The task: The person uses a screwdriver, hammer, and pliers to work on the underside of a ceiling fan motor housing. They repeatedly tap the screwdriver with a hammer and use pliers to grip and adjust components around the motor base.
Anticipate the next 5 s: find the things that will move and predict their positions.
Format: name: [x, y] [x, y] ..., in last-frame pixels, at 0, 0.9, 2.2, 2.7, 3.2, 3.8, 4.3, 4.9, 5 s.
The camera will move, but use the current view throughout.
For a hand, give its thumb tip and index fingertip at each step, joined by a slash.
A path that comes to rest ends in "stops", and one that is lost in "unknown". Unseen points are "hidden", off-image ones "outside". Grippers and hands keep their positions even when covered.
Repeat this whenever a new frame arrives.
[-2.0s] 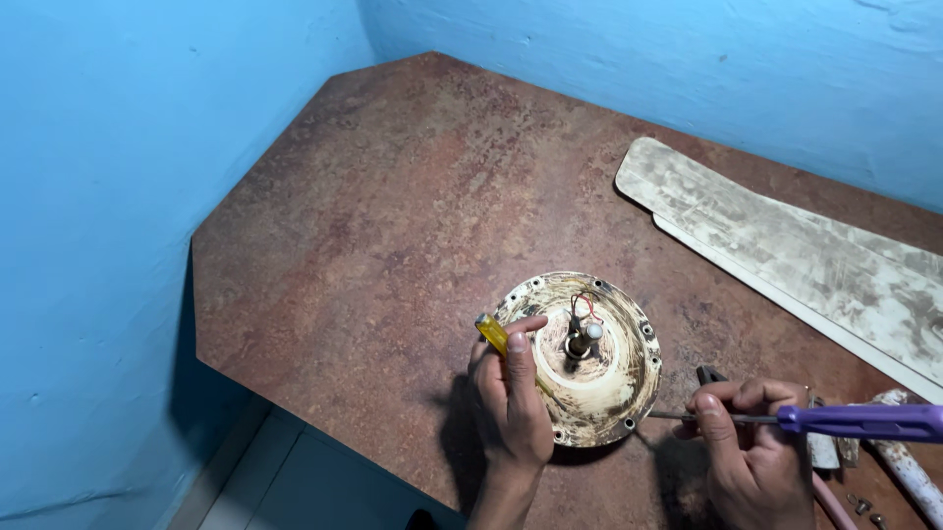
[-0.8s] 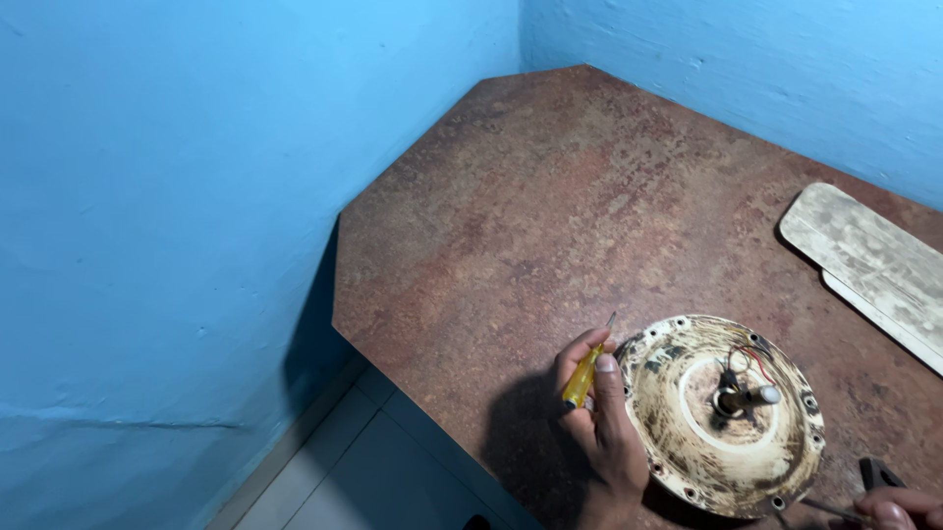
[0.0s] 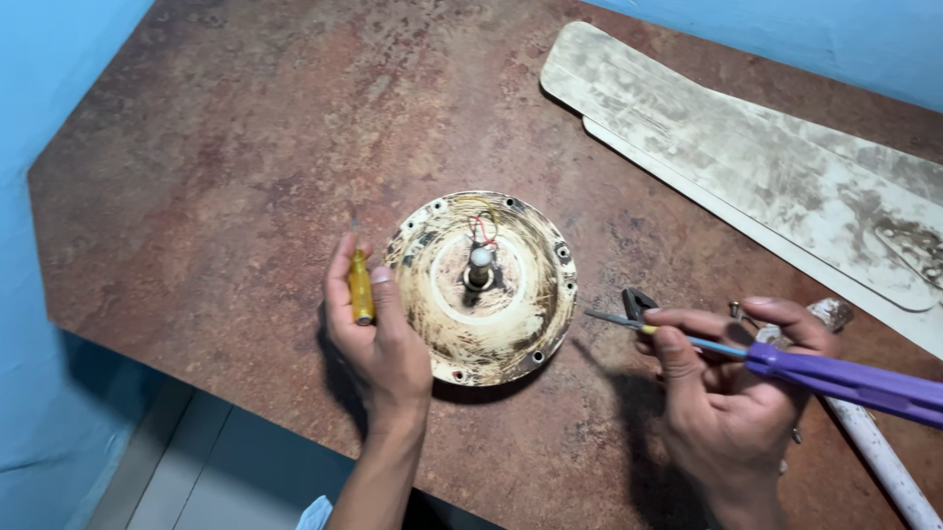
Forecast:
purple-handled screwdriver: [788, 365] [778, 367] [777, 278] [742, 279] [738, 268] [767, 273] [750, 276] [798, 269] [854, 284]
small yellow screwdriver: [359, 280] [397, 282] [617, 383] [590, 368] [665, 380] [656, 379] [654, 376] [624, 411] [621, 421]
left hand: [382, 269]/[354, 235] [409, 270]/[393, 239] [636, 387]/[634, 336] [610, 363]/[611, 320] [657, 422]/[685, 378] [650, 425]/[679, 375] [648, 418]/[677, 374] [670, 397]/[631, 402] [648, 388]/[610, 411]
right hand: [670, 330]/[742, 306] [668, 343]/[721, 331] [731, 300]/[727, 266] [769, 294]/[709, 273] [733, 299]/[744, 261] [748, 293]/[754, 264] [738, 299]/[744, 267] [777, 294]/[792, 268] [784, 289]/[814, 261]

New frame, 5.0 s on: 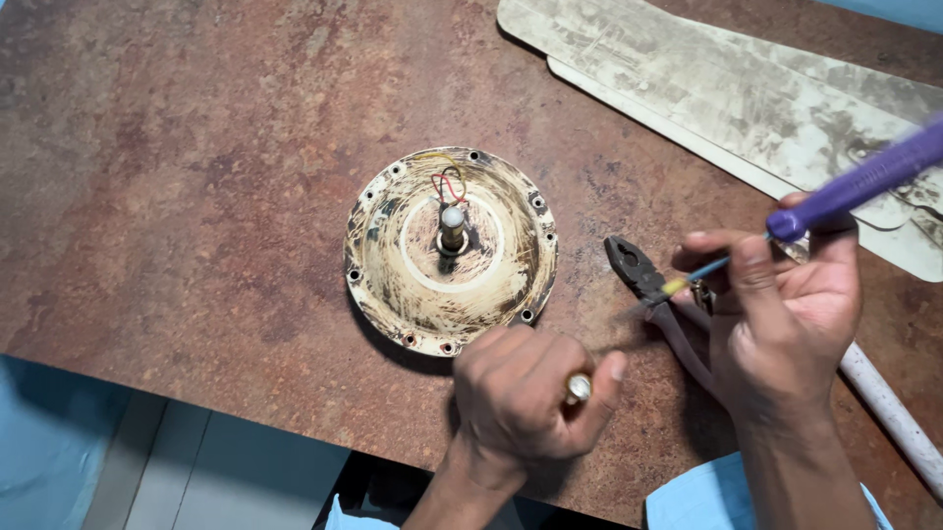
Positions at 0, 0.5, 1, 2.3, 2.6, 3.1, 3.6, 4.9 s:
purple-handled screwdriver: [803, 218] [769, 261] [620, 304] [365, 264] [388, 247] [393, 249] [393, 242] [396, 240]
small yellow screwdriver: [579, 387] [406, 321] [565, 386] [637, 308] [622, 312] [602, 315] [567, 297] [609, 305]
left hand: [604, 351]/[568, 378] [390, 278]/[414, 300] [528, 349]/[580, 330] [490, 267]/[405, 218] [491, 256]/[435, 215] [480, 246]/[443, 228] [477, 244]/[448, 231] [482, 245]/[450, 244]
right hand: [734, 230]/[762, 198] [704, 249]/[738, 238] [616, 342]/[610, 293] [621, 318]/[612, 297] [594, 327]/[594, 298] [581, 317]/[586, 300] [604, 284]/[601, 300] [603, 325]/[608, 313]

